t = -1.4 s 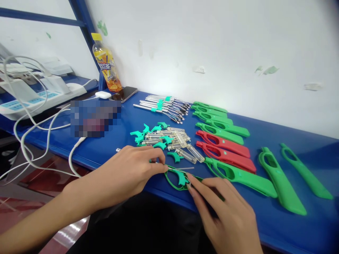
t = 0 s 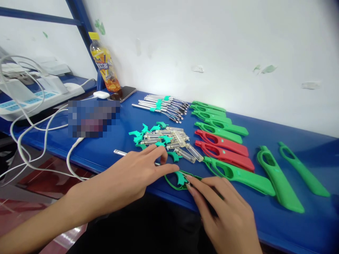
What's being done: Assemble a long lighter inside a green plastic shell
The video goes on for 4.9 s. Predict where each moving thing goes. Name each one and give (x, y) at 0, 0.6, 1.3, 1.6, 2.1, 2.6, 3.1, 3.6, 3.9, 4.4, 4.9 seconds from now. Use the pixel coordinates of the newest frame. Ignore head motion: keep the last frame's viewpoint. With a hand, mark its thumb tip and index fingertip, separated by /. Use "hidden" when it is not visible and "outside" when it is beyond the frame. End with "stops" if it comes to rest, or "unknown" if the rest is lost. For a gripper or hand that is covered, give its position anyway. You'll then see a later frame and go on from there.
clear plastic gas tank: (185, 155) (185, 155) (185, 155) (185, 155) (186, 154) (196, 149) (193, 144) (184, 147) (179, 143) (171, 143) (170, 146)
left hand: (141, 169)/(179, 168) (148, 169)/(178, 171) (155, 170)/(178, 164) (155, 150)/(166, 148) (155, 151)/(158, 156) (157, 150)/(158, 152) (159, 145)/(162, 147) (158, 132)/(166, 136) (159, 136)/(162, 143) (152, 142)/(131, 156) (148, 151)/(123, 162)
right hand: (193, 188)/(186, 178) (193, 187)/(187, 178) (198, 188)/(193, 184) (197, 167)/(193, 165) (188, 155)/(188, 154) (197, 147)/(196, 151) (193, 144)/(185, 140) (180, 149)/(172, 146) (177, 147)/(171, 142) (188, 146)/(168, 141) (191, 147)/(167, 144)

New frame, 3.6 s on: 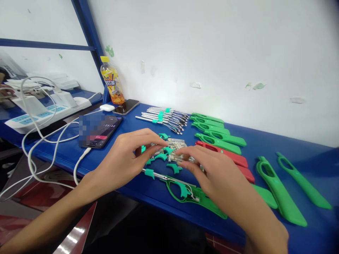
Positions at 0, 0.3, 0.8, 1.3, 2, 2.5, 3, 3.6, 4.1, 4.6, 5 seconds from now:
green lighter shell with metal nozzle: (189, 193) (189, 193) (189, 193) (189, 193) (196, 194) stops
clear plastic gas tank: (186, 159) (181, 156) (175, 155) (174, 158) (236, 175) (220, 182) (211, 179) (212, 181) (212, 179) (212, 180) (210, 178)
left hand: (163, 146)/(170, 149) (163, 149)/(166, 156) (158, 155)/(139, 169) (154, 163)/(132, 175) (194, 183)/(199, 185) (191, 179)/(196, 184) (189, 178)/(196, 182) (189, 177)/(196, 181) (189, 178)/(197, 182) (190, 179)/(196, 182) (190, 181)/(198, 183)
right hand: (183, 161)/(175, 158) (180, 159)/(174, 155) (190, 158)/(172, 153) (193, 159)/(171, 156) (235, 176)/(226, 172) (219, 182)/(215, 180) (209, 180)/(205, 180) (211, 181)/(206, 181) (213, 180)/(207, 180) (212, 180)/(207, 180) (210, 178)/(205, 178)

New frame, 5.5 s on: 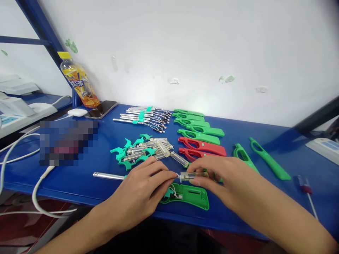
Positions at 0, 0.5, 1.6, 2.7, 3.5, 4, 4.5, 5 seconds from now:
clear plastic gas tank: (194, 176) (195, 176) (193, 176) (192, 175) (192, 176) (190, 177) (190, 177) (190, 181)
left hand: (170, 178)/(180, 178) (170, 179)/(179, 179) (171, 179)/(179, 178) (170, 175)/(172, 176) (171, 177)/(173, 181) stops
right hand: (194, 176)/(188, 177) (194, 176)/(188, 177) (194, 176)/(188, 176) (194, 175)/(189, 175) (194, 177)/(189, 177) (193, 180)/(189, 179) (192, 180)/(188, 180) (190, 183)/(188, 184)

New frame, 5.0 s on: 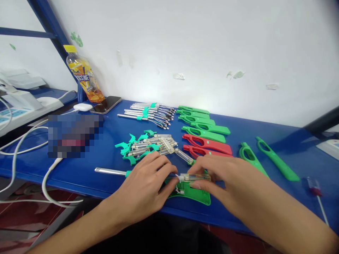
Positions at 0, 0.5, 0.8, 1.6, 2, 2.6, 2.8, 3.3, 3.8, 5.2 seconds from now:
left hand: (177, 176)/(177, 177) (177, 177)/(179, 179) (176, 176)/(180, 179) (175, 174)/(179, 177) (175, 173)/(178, 175) (176, 174)/(179, 176) (177, 176)/(181, 177) (178, 175)/(180, 176) (175, 175)/(180, 175) (171, 187)/(180, 181)
right hand: (195, 180)/(192, 181) (195, 177)/(191, 177) (195, 177)/(192, 177) (197, 178)/(194, 179) (197, 176)/(195, 177) (197, 177)/(194, 178) (197, 175)/(194, 176) (196, 178)/(193, 177) (197, 181)/(192, 178) (197, 170)/(205, 188)

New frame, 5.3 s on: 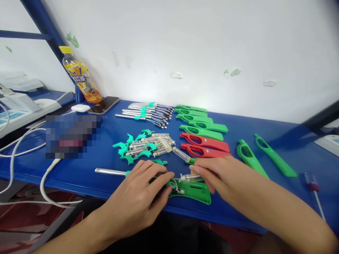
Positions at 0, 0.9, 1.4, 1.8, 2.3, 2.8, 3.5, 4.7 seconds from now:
clear plastic gas tank: (193, 178) (194, 177) (193, 179) (193, 180) (194, 185) (194, 184) (194, 183) (192, 176)
left hand: (167, 184)/(177, 177) (167, 185)/(175, 182) (167, 185)/(175, 182) (167, 184)/(174, 181) (168, 185)/(173, 182) (168, 184)/(172, 183) (168, 183)/(175, 173) (168, 182)/(174, 177)
right hand: (194, 168)/(201, 185) (194, 166)/(199, 179) (192, 166)/(195, 180) (192, 168)/(194, 176) (189, 176)/(194, 176) (194, 187)/(191, 183) (192, 185)/(189, 183) (189, 167)/(188, 176)

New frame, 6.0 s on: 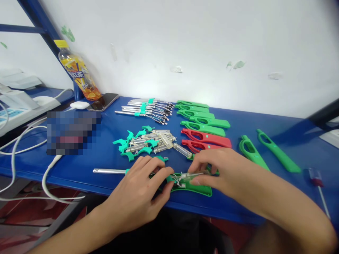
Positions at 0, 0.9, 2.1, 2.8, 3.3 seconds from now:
left hand: (168, 179)/(174, 175) (169, 179)/(175, 176) (168, 179)/(178, 167) (169, 179)/(173, 177) (171, 180)/(173, 175)

